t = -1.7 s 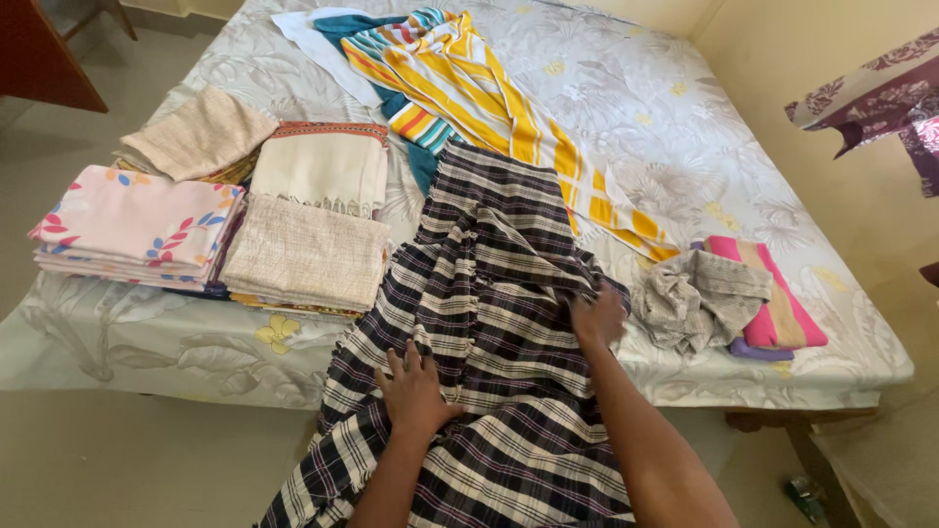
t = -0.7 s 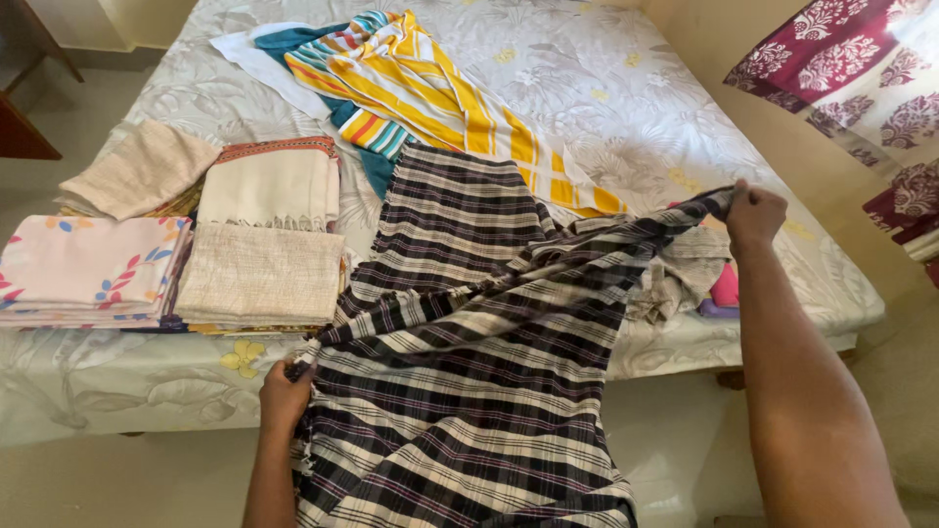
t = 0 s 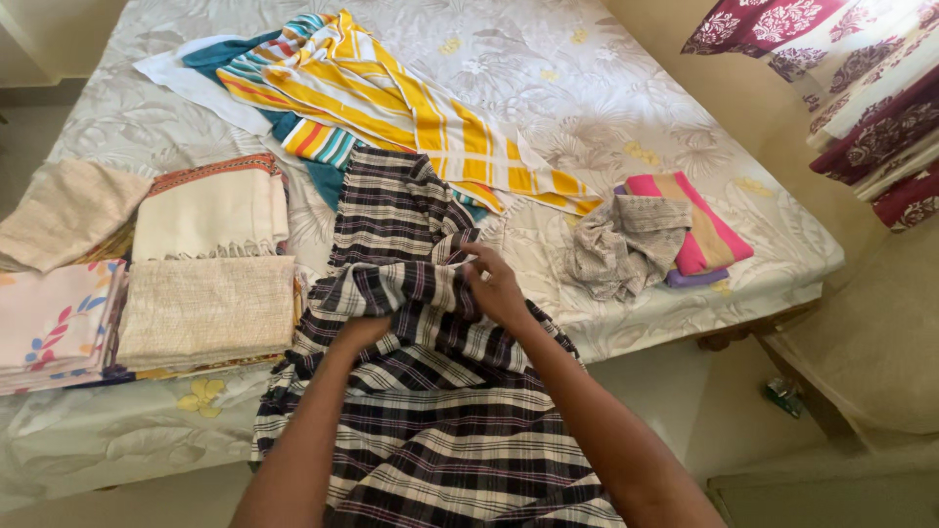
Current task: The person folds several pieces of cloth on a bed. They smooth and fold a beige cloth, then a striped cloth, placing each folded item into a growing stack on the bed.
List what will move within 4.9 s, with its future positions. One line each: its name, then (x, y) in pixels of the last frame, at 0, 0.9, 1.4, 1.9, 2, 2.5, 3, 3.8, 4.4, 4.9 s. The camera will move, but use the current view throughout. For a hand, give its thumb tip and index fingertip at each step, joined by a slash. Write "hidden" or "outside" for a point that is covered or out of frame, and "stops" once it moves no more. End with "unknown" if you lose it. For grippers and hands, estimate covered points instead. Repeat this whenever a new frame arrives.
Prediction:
black and white plaid cloth: (425, 367) (434, 328) (454, 312) (448, 320) (453, 319) (438, 309) (436, 295) (420, 269) (408, 291) (429, 304)
left hand: (396, 316)/(390, 316) (422, 312)/(397, 293) (290, 236)/(282, 232) (383, 291)/(365, 279) (348, 274)/(337, 273) (356, 314)/(335, 295) (361, 317)/(355, 320) (362, 293)/(332, 280) (391, 301)/(381, 296) (371, 306)/(382, 313)
right hand: (462, 272)/(463, 249) (496, 262)/(500, 278) (605, 242)/(610, 260) (589, 282)/(588, 292) (607, 290)/(607, 297) (551, 267)/(562, 235) (421, 224)/(427, 196) (454, 168)/(464, 149) (418, 302)/(422, 303) (469, 296)/(463, 279)

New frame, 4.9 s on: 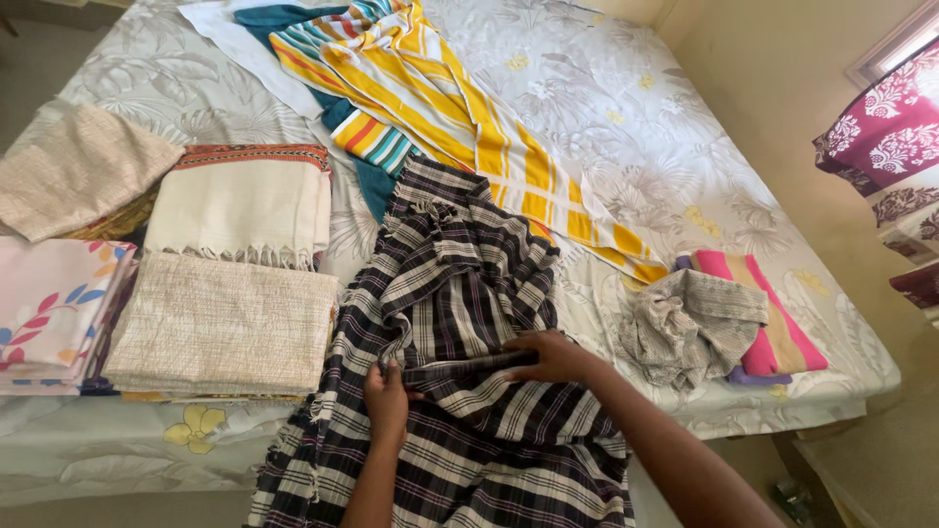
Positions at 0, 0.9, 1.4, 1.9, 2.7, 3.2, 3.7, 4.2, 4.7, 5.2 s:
black and white plaid cloth: (462, 367) (480, 343) (466, 312) (477, 319) (472, 495) outside (516, 520) outside outside outside
left hand: (395, 356)/(405, 364) (410, 351)/(400, 343) (402, 343)/(389, 336) (398, 339)/(383, 324) outside outside outside outside outside outside
right hand: (512, 370)/(506, 345) (490, 245)/(498, 206) (439, 172)/(445, 176) (443, 266)/(448, 236) outside outside outside outside outside outside

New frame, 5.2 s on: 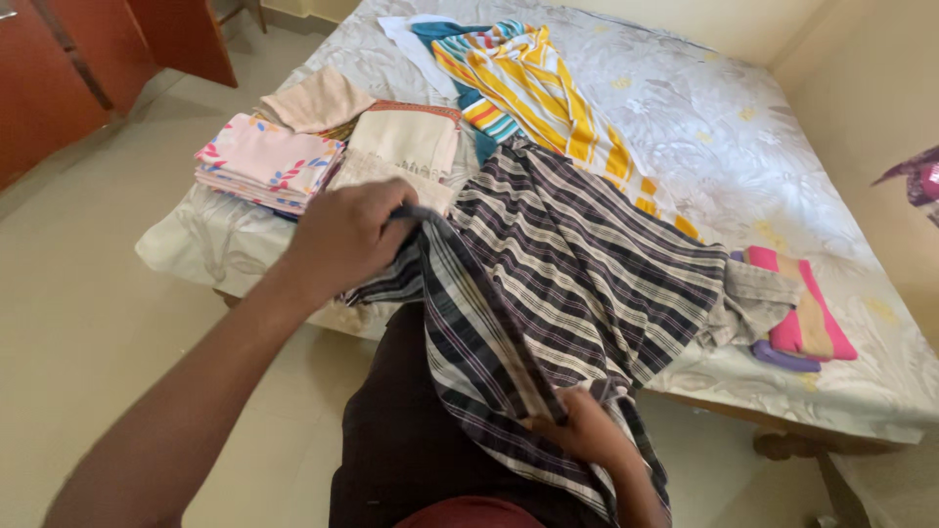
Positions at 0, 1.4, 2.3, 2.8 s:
black and white plaid cloth: (558, 293) (630, 263) (570, 334) (562, 308)
left hand: (411, 220)/(404, 209) (361, 138)/(362, 139) (399, 199)/(390, 193) (465, 189)/(455, 181)
right hand: (530, 425)/(547, 418) outside (904, 381)/(892, 383) (804, 295)/(796, 305)

